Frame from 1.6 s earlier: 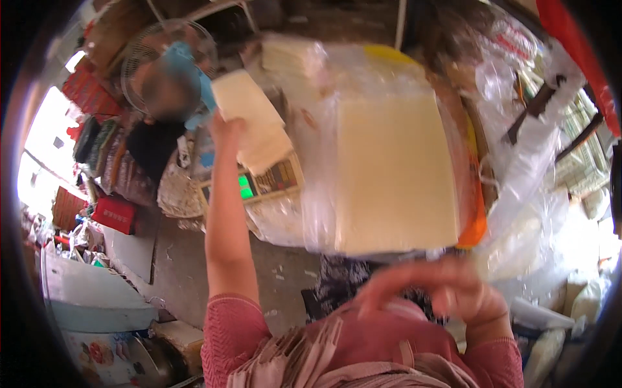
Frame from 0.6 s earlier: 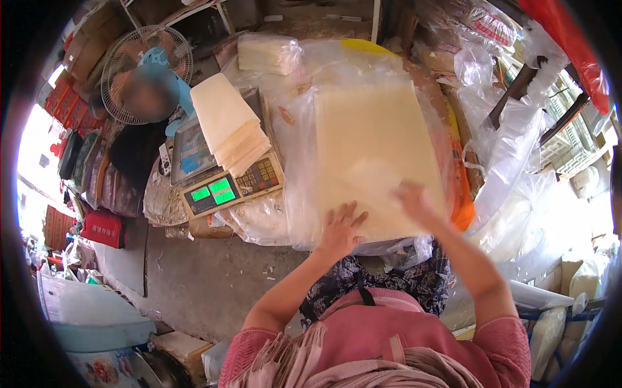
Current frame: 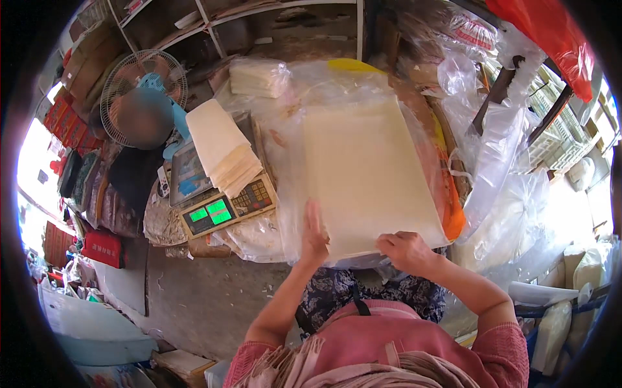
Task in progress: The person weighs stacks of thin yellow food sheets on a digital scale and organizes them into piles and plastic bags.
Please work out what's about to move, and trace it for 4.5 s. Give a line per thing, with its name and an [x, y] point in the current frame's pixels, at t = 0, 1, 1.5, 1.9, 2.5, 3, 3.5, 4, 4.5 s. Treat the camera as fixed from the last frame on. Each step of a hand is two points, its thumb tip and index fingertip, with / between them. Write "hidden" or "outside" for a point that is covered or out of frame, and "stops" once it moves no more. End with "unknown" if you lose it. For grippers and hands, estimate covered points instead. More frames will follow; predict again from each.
thin yellow tofu sheet: [367, 179] [366, 191] [341, 202] [360, 199] [360, 212] [360, 198] [325, 192] [214, 139] [211, 134]
left hand: [334, 233]/[332, 209] [351, 236]/[347, 211] [300, 212]/[277, 191] [329, 229]/[319, 212] [328, 233]/[326, 211] [350, 204]/[333, 186] [328, 214]/[300, 190] [220, 153]/[209, 142] [255, 167]/[238, 141]
right hand: [394, 247]/[386, 241] [393, 217]/[392, 197] [376, 229]/[360, 213] [395, 227]/[397, 218] [397, 236]/[394, 209] [388, 197]/[391, 178] [369, 239]/[370, 218] [381, 238]/[377, 228] [342, 248]/[339, 238]

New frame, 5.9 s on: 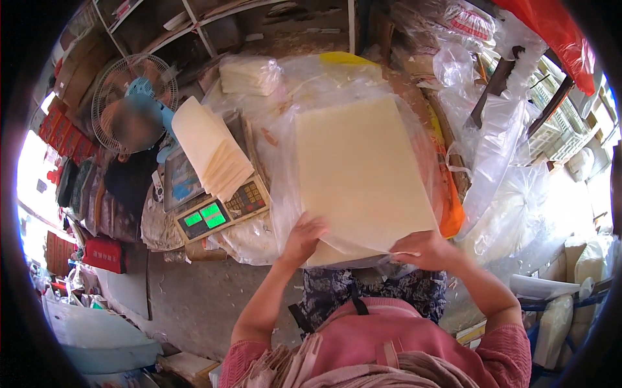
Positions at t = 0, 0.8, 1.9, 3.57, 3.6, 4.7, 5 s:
thin yellow tofu sheet: [362, 178] [356, 182] [360, 185] [299, 138] [265, 119] [207, 128] [207, 128]
left hand: [315, 232]/[325, 223] [345, 227]/[334, 204] [321, 216]/[310, 197] [296, 176]/[275, 149] [272, 163]/[247, 140] [229, 163]/[219, 140] [290, 236]/[286, 220]
right hand: [409, 254]/[398, 244] [403, 197]/[409, 174] [386, 212]/[392, 202] [373, 183]/[372, 160] [372, 182]/[370, 159] [348, 243]/[345, 227] [350, 256]/[344, 244]

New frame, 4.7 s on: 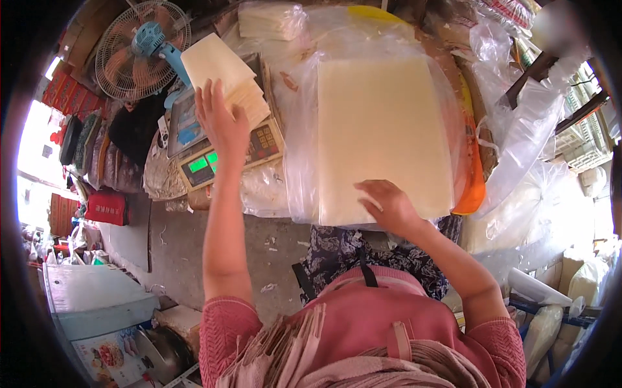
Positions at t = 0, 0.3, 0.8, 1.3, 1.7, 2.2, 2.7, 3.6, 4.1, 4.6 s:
thin yellow tofu sheet: [384, 139] [384, 139] [369, 136] [383, 121] [400, 121] [454, 82] [395, 144] [382, 135] [358, 133] [378, 143]
left hand: [234, 109]/[223, 83] [297, 192]/[294, 173] [341, 224]/[344, 223] [362, 212]/[365, 189] [363, 211]/[366, 189] [353, 210]/[354, 184] [321, 193]/[326, 189] [333, 182]/[332, 164] [298, 147]/[281, 130] [343, 176]/[333, 148]
right hand: [361, 204]/[359, 187] [359, 218]/[354, 204] [369, 198]/[372, 201] [437, 96]/[439, 99] [410, 153]/[409, 152] [418, 167]/[425, 158] [458, 197]/[448, 179] [395, 171]/[394, 151] [381, 181]/[374, 162] [409, 173]/[417, 173]

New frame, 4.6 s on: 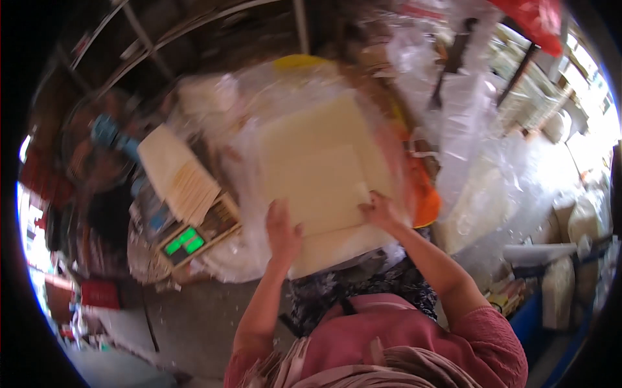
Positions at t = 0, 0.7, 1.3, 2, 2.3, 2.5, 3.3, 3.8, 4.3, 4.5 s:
thin yellow tofu sheet: [321, 190] [329, 203] [299, 193] [170, 168] [158, 166] stops
thin yellow tofu sheet: [311, 136] [311, 136] [311, 136] [311, 136] [326, 179] [326, 178] [315, 137] [312, 106] [317, 108] [318, 105]
left hand: [303, 227]/[285, 205] [303, 208]/[283, 195] [308, 222]/[282, 205] [177, 182]/[165, 171] [224, 222]/[227, 217] [323, 262]/[326, 249] [308, 191]/[299, 173] [273, 149]/[249, 149] [265, 145]/[255, 141] [263, 143]/[255, 139]
right hand: [360, 206]/[369, 202] [366, 197]/[373, 183] [334, 238]/[333, 218] [331, 267]/[319, 251] [332, 241]/[331, 238] [340, 217]/[342, 220] [325, 118]/[331, 115] [306, 63]/[315, 62] [311, 70]/[320, 68] [326, 59]/[334, 60]

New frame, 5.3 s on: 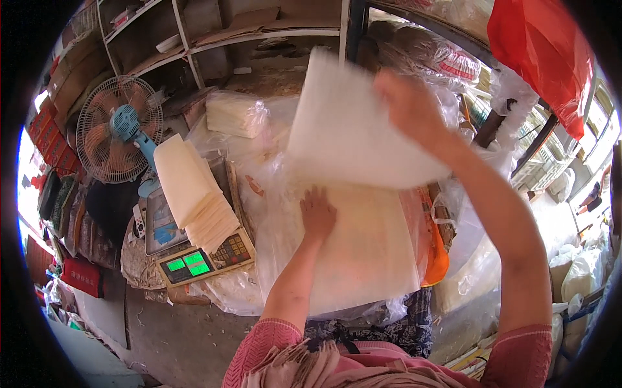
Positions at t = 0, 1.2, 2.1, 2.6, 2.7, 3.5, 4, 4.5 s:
thin yellow tofu sheet: [360, 131] [348, 234] [389, 226] [343, 244] [357, 243] [354, 242] [349, 242] [298, 209]
left hand: [327, 205]/[321, 189] [295, 272]/[288, 265] [320, 267]/[317, 235] [295, 281]/[301, 272] [306, 279]/[306, 269] [313, 261]/[308, 250] [339, 245]/[323, 224] [285, 238]/[263, 214]
right hand: [388, 87]/[388, 85] [404, 253]/[407, 249] [382, 233]/[381, 215] [372, 292]/[364, 279] [377, 277]/[378, 270] [384, 266]/[385, 250] [371, 247]/[372, 224] [352, 283]/[351, 264]

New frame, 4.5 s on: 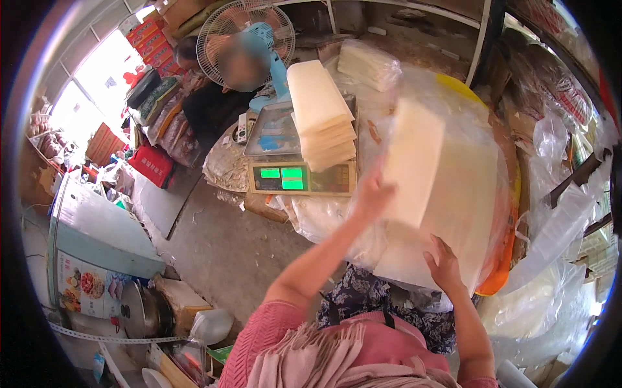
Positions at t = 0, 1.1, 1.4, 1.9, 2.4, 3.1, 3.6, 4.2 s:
thin yellow tofu sheet: [412, 163] [321, 87] stops
thin yellow tofu sheet: [449, 209] [435, 196] [436, 186] [444, 184] [438, 193] [440, 218] [427, 216] [433, 225]
left hand: [388, 186]/[376, 156] [414, 241]/[435, 228] [432, 224]/[442, 205] [433, 212]/[440, 196] [416, 212]/[402, 175] [411, 249]/[417, 214] [389, 223]/[397, 210] [419, 220]/[416, 197]
right hand: [424, 256]/[431, 238] [466, 171]/[466, 170] [454, 161]/[454, 157] [462, 221]/[454, 221] [454, 257]/[448, 242] [446, 247]/[461, 233] [443, 260]/[449, 237] [457, 233]/[468, 222]

